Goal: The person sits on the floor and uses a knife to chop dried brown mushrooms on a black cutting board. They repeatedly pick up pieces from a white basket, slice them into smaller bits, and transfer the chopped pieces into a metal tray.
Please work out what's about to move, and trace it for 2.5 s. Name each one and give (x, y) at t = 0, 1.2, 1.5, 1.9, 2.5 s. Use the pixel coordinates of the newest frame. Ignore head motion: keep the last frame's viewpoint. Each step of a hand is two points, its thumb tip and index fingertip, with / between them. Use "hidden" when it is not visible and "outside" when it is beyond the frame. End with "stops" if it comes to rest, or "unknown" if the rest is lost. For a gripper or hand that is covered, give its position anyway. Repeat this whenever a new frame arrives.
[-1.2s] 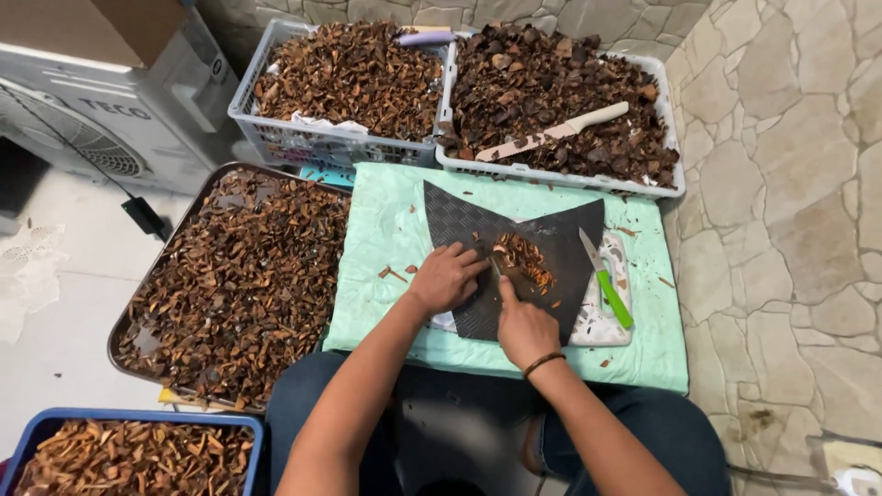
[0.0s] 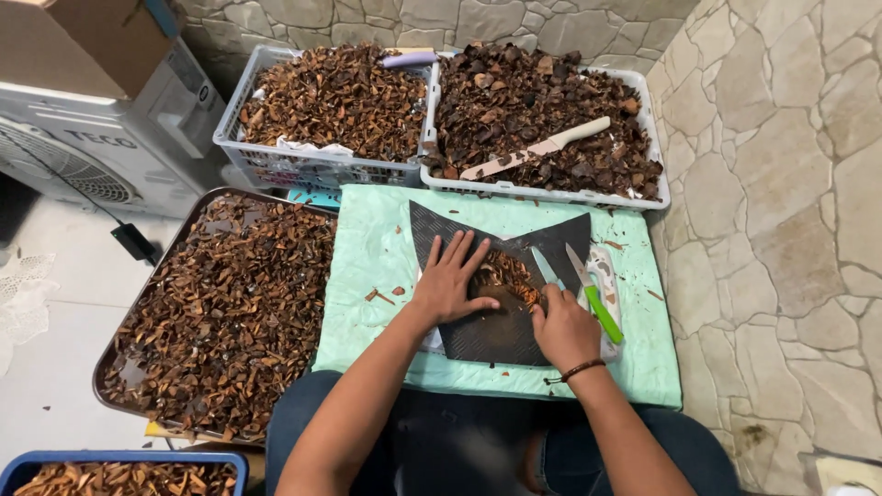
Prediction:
handful of chopped mushroom bits: (510, 277) (528, 287) (521, 287) (502, 275) hidden
left hand: (503, 306)/(489, 239) (532, 295)/(533, 276) (523, 290)/(516, 286) (505, 283)/(501, 282) (285, 335)/(284, 346)

